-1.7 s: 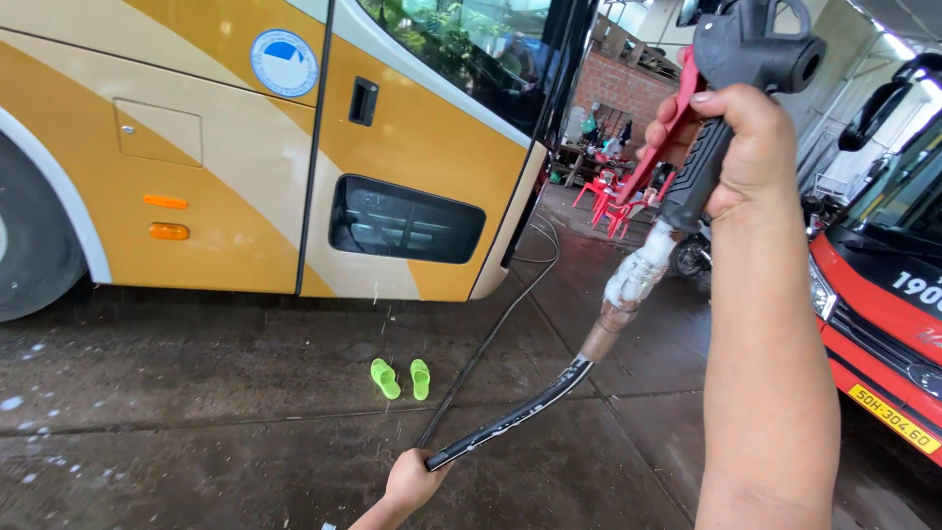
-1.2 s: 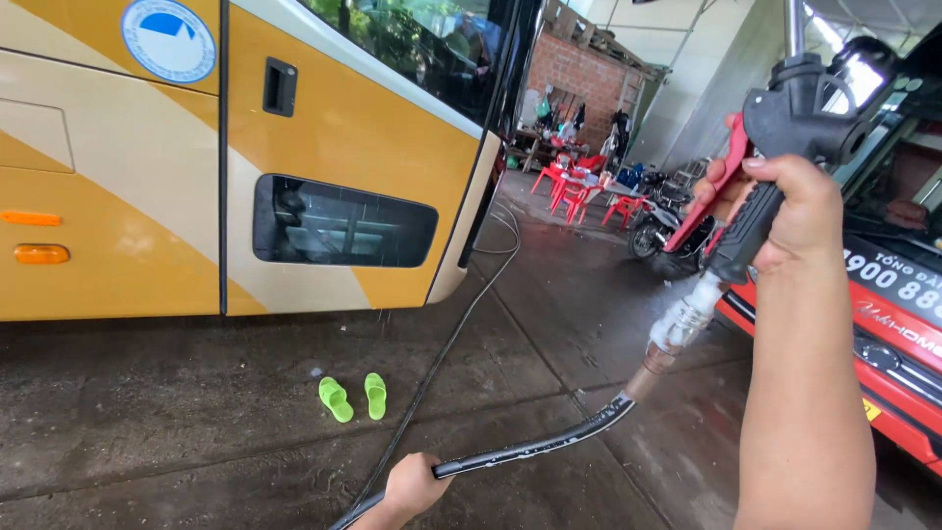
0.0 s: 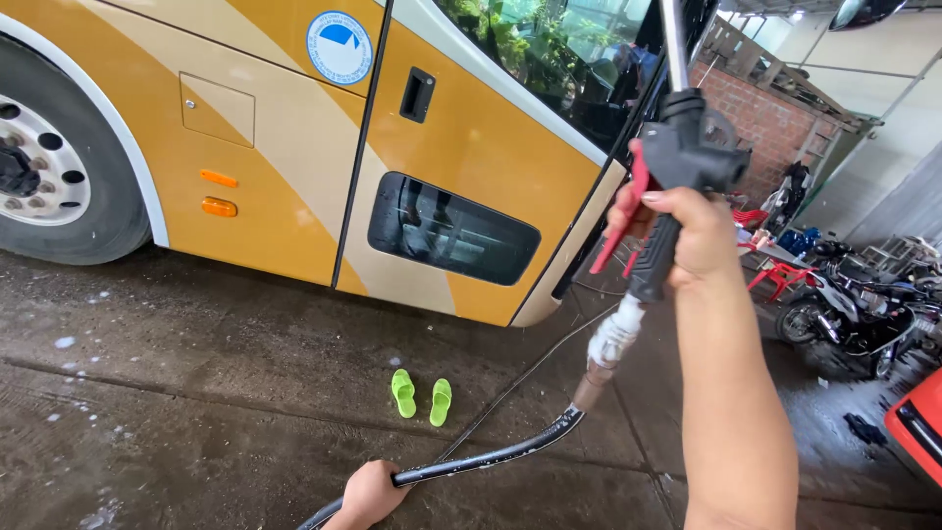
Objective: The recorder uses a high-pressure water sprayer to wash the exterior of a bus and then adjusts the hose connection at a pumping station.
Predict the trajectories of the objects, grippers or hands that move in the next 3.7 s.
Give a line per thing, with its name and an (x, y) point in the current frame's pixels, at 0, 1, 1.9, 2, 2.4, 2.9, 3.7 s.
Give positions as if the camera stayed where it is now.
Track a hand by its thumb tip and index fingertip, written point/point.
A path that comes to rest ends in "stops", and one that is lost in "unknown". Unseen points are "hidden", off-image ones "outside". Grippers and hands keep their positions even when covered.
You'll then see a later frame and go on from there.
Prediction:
pressure spray gun with red trigger and metal lance: (680, 150) (659, 485) outside outside outside (911, 426) (836, 416)
black pressure hose: (427, 473) outside (603, 467) (613, 460) (669, 466) (696, 503) (687, 512)
left hand: (410, 483)/(399, 487) outside (658, 492)/(647, 489) (671, 484)/(659, 480) (725, 483)/(714, 478) (748, 523)/(737, 519) (775, 506)/(768, 504)
right hand: (658, 201)/(636, 152) outside outside outside outside (918, 457)/(903, 443) (854, 441)/(848, 437)

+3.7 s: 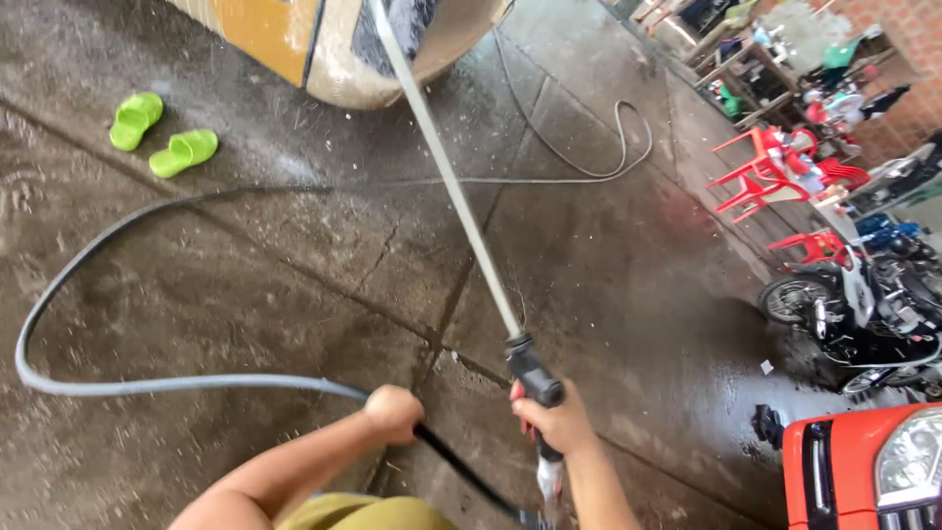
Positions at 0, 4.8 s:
black pressure hose: (250, 381) (715, 196)
left hand: (409, 434)/(405, 428) (711, 171)/(710, 175)

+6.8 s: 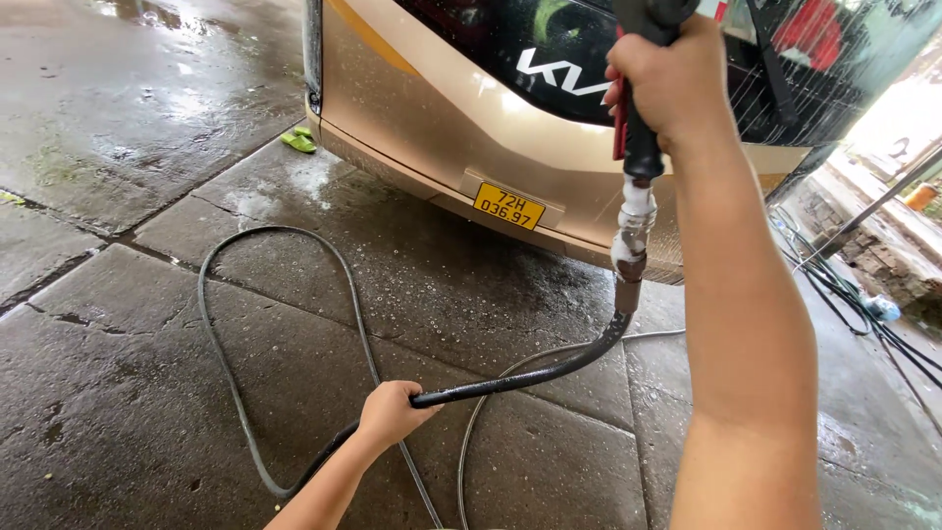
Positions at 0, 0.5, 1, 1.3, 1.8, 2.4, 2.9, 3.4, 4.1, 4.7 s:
pressure spray gun with red trigger and metal lance: (645, 44) (547, 89) (814, 167) outside outside (920, 430) (788, 505) outside outside outside
black pressure hose: (346, 434) (348, 444) (374, 448) (463, 466) (538, 518) outside outside outside outside outside
left hand: (438, 406)/(418, 416) (441, 432)/(419, 437) (461, 448)/(442, 450) (546, 464)/(529, 465) (618, 511)/(603, 511) outside outside outside outside outside
right hand: (621, 46)/(619, 41) (537, 134)/(540, 123) (775, 187)/(770, 190) outside outside (906, 467)/(862, 431) outside/(757, 529) outside outside outside

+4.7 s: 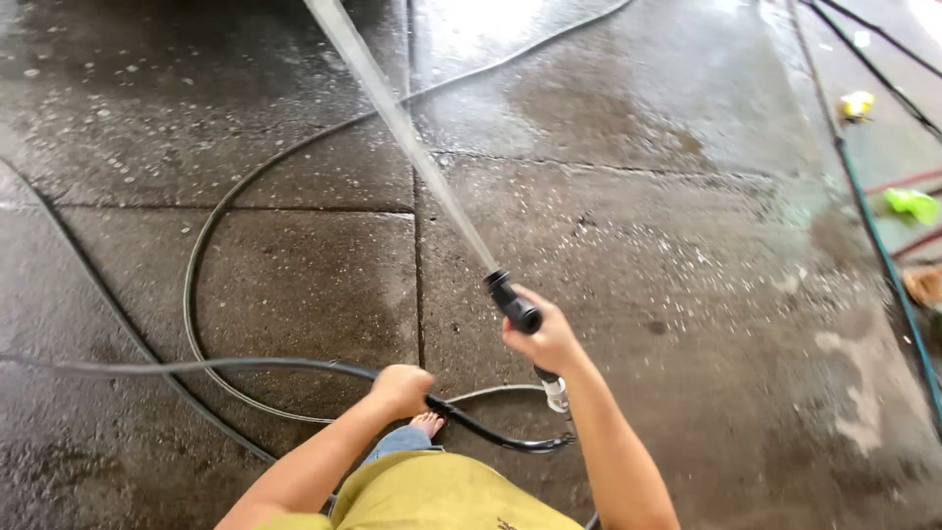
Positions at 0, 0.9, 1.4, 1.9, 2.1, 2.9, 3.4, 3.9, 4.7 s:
pressure spray gun with red trigger and metal lance: (505, 294) (749, 138) (777, 22) outside outside outside outside outside outside
black pressure hose: (331, 367) (541, 253) (597, 138) (663, 50) (688, 1) outside outside outside outside
left hand: (424, 406)/(421, 395) (603, 269)/(598, 265) (649, 153)/(642, 148) (693, 39)/(685, 37) outside outside outside outside outside
right hand: (507, 333)/(506, 298) (743, 167)/(740, 162) (772, 49)/(768, 44) outside outside outside outside outside outside

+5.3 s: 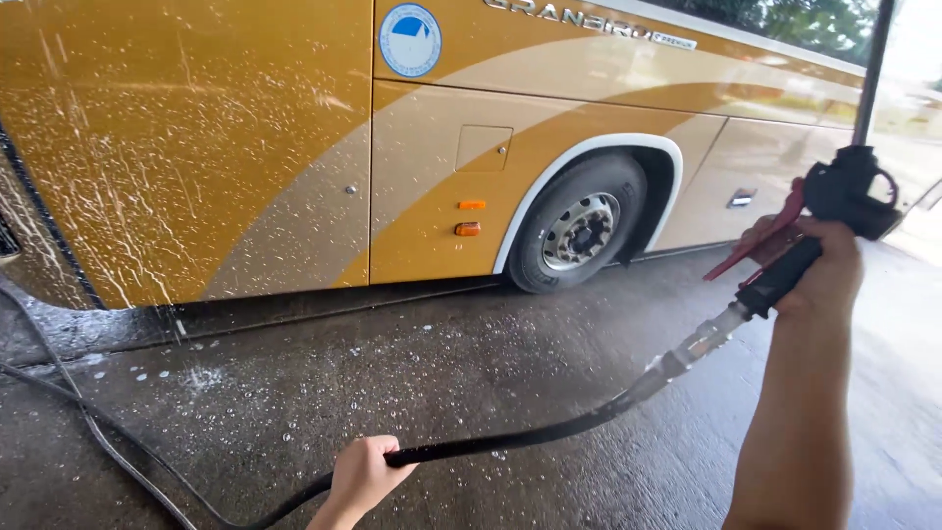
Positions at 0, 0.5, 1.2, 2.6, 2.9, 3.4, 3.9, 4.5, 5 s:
pressure spray gun with red trigger and metal lance: (843, 188) outside (826, 353) (579, 444) (730, 460) (764, 414) outside outside outside
black pressure hose: (316, 487) (376, 486) outside outside outside (571, 520) (696, 412) (807, 354) (854, 319)
left hand: (412, 459)/(389, 473) (478, 470)/(459, 478) outside outside outside outside (676, 412)/(662, 407) (798, 355)/(784, 354) (843, 318)/(834, 320)
right hand: (811, 220)/(794, 185) outside (822, 384)/(786, 343) (584, 478)/(580, 467) (717, 489)/(701, 472) (763, 442)/(755, 431) outside outside outside

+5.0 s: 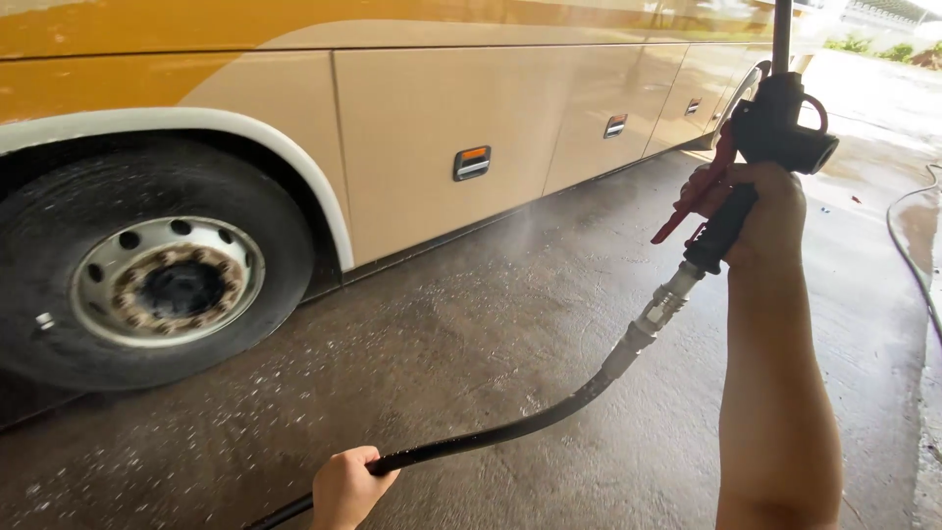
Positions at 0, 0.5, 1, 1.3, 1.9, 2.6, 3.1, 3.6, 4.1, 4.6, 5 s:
pressure spray gun with red trigger and metal lance: (774, 125) (854, 100) (908, 100) (913, 98) (882, 97) (778, 152) (854, 159) (872, 183) (775, 199) (780, 235) (784, 269)
black pressure hose: (419, 453) (562, 332) (653, 285) (702, 243) (743, 231) (755, 286) (765, 334) (823, 309) (869, 370) (928, 407) (941, 432)
left hand: (395, 461)/(370, 476) (553, 335)/(532, 341) (647, 288)/(633, 294) (699, 247)/(687, 251) (735, 232)/(732, 237) unknown
right hand: (741, 169)/(722, 141) (828, 124)/(822, 103) (888, 118)/(881, 103) (899, 113)/(891, 104) (874, 110)/(863, 100) (786, 166)/(773, 163) (855, 172)/(838, 163) (878, 195)/(861, 194) (780, 213)/(766, 215) unknown

